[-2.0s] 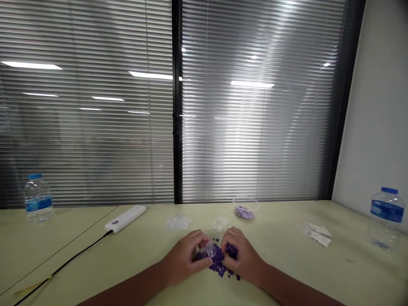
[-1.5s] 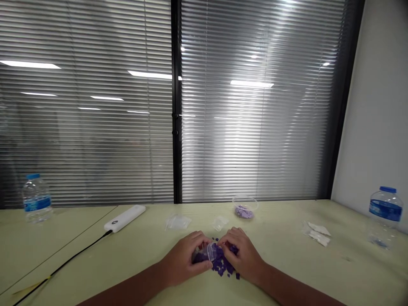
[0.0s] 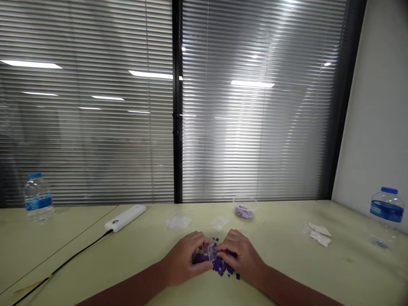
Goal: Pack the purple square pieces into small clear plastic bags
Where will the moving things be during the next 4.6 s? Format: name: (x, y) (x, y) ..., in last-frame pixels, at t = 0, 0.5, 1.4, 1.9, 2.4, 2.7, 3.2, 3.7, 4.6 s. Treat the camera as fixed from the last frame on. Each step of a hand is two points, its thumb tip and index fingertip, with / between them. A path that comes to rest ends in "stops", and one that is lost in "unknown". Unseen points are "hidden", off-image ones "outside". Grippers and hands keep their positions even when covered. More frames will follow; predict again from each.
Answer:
small clear plastic bag: (207, 253) (206, 254) (197, 232) (200, 240) (206, 253) (207, 254) (207, 255) (207, 251) (205, 248)
dark purple square pieces: (222, 263) (222, 264) (216, 258) (217, 259) (222, 263) (222, 263) (223, 264) (221, 263) (220, 260)
left hand: (212, 266)/(212, 250) (214, 267)/(213, 251) (203, 230)/(204, 232) (207, 244)/(208, 237) (213, 266)/(213, 249) (214, 267)/(213, 250) (214, 268)/(213, 251) (213, 262)/(212, 248) (210, 257)/(211, 244)
right hand: (217, 252)/(215, 254) (221, 250)/(212, 248) (226, 257)/(216, 253) (222, 247)/(220, 250) (221, 248)/(215, 250) (220, 249)/(215, 251) (218, 251)/(218, 253) (222, 247)/(215, 250) (222, 246)/(220, 250)

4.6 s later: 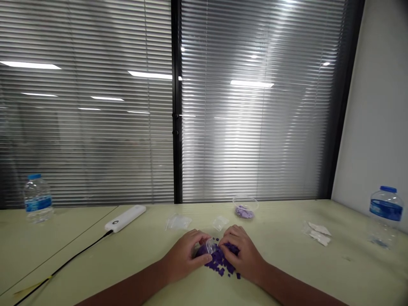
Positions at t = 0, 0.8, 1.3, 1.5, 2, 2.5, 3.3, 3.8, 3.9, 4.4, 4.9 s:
left hand: (210, 257)/(211, 244) (210, 247)/(210, 241) (212, 261)/(211, 251) (213, 263)/(213, 250) (209, 249)/(209, 242) (211, 262)/(212, 250) (210, 254)/(211, 242) (214, 265)/(212, 253) (213, 262)/(212, 251) (211, 259)/(212, 246) (211, 259)/(211, 247)
right hand: (222, 245)/(220, 250) (223, 260)/(216, 257) (219, 250)/(213, 246) (223, 245)/(217, 243) (219, 258)/(217, 260) (219, 246)/(215, 246) (220, 248)/(219, 253) (220, 252)/(211, 250) (221, 248)/(213, 246) (220, 256)/(219, 259) (219, 261)/(216, 262)

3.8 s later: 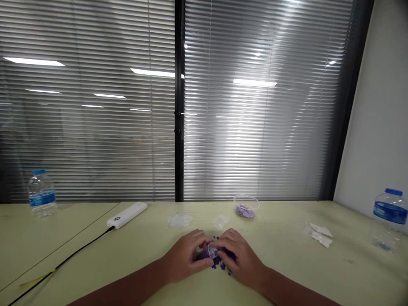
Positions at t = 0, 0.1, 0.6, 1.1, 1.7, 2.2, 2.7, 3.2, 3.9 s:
small clear plastic bag: (208, 251) (208, 249) (208, 248) (207, 247) (207, 247) (207, 247) (208, 249) (208, 248) (205, 243)
left hand: (214, 263)/(213, 252) (213, 260)/(212, 250) (211, 257)/(212, 244) (212, 257)/(212, 245) (211, 258)/(212, 246) (211, 259)/(212, 246) (211, 258)/(213, 244) (213, 259)/(214, 245) (209, 248)/(211, 238)
right hand: (220, 250)/(212, 248) (222, 247)/(214, 244) (221, 254)/(219, 257) (219, 259)/(216, 260) (221, 261)/(216, 260) (220, 258)/(218, 260) (222, 245)/(222, 247) (220, 247)/(214, 246) (223, 251)/(220, 250)

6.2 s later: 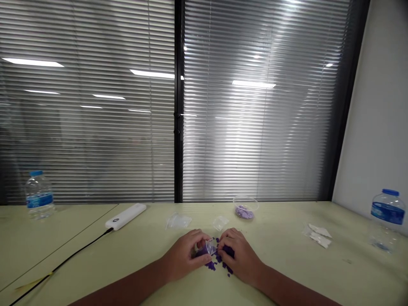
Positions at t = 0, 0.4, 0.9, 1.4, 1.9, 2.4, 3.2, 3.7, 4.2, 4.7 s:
small clear plastic bag: (207, 248) (207, 249) (206, 249) (207, 253) (207, 252) (207, 252) (207, 252) (207, 253) (199, 239) (204, 244)
left hand: (210, 258)/(212, 246) (210, 258)/(211, 246) (211, 259)/(211, 246) (212, 262)/(211, 250) (213, 263)/(212, 249) (212, 264)/(212, 249) (212, 265)/(212, 251) (213, 267)/(212, 252) (206, 236)/(207, 235) (208, 251)/(210, 239)
right hand: (222, 251)/(219, 255) (221, 253)/(219, 254) (225, 236)/(225, 244) (219, 246)/(220, 251) (222, 245)/(224, 252) (224, 242)/(227, 253) (218, 247)/(223, 254) (217, 246)/(215, 255) (222, 254)/(216, 256) (216, 266)/(213, 264)

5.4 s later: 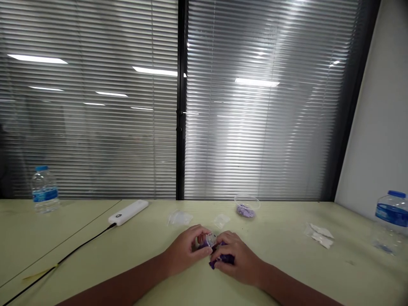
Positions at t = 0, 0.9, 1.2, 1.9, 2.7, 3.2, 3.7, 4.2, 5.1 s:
small clear plastic bag: (206, 242) (207, 245) (208, 247) (208, 247) (207, 244) (208, 249) stops
left hand: (210, 251)/(211, 238) (211, 253)/(213, 242) (213, 258)/(213, 245) (212, 257)/(213, 244) (210, 252)/(212, 241) (213, 260)/(213, 248) (213, 262)/(213, 249) stops
right hand: (215, 266)/(211, 265) (222, 243)/(223, 244) (221, 245)/(223, 248) (224, 242)/(220, 244) (220, 246)/(217, 250) (221, 246)/(221, 249) (219, 248)/(223, 252) (218, 249)/(223, 253) (225, 242)/(218, 236)

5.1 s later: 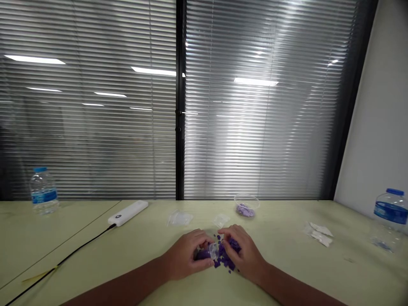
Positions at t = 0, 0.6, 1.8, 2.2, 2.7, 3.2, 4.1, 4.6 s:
small clear plastic bag: (208, 252) (200, 235) (202, 242) (203, 242) (204, 241) (205, 240) (204, 238) (201, 236)
left hand: (213, 264)/(213, 250) (207, 233)/(206, 230) (206, 240)/(207, 240) (207, 242)/(207, 239) (209, 241)/(206, 239) (209, 242)/(207, 236) (208, 237)/(207, 235) (206, 239)/(208, 235)
right hand: (225, 242)/(218, 236) (219, 258)/(216, 254) (219, 260)/(215, 254) (220, 261)/(215, 254) (219, 260)/(215, 254) (219, 260)/(215, 254) (220, 260)/(215, 255) (219, 256)/(215, 254)

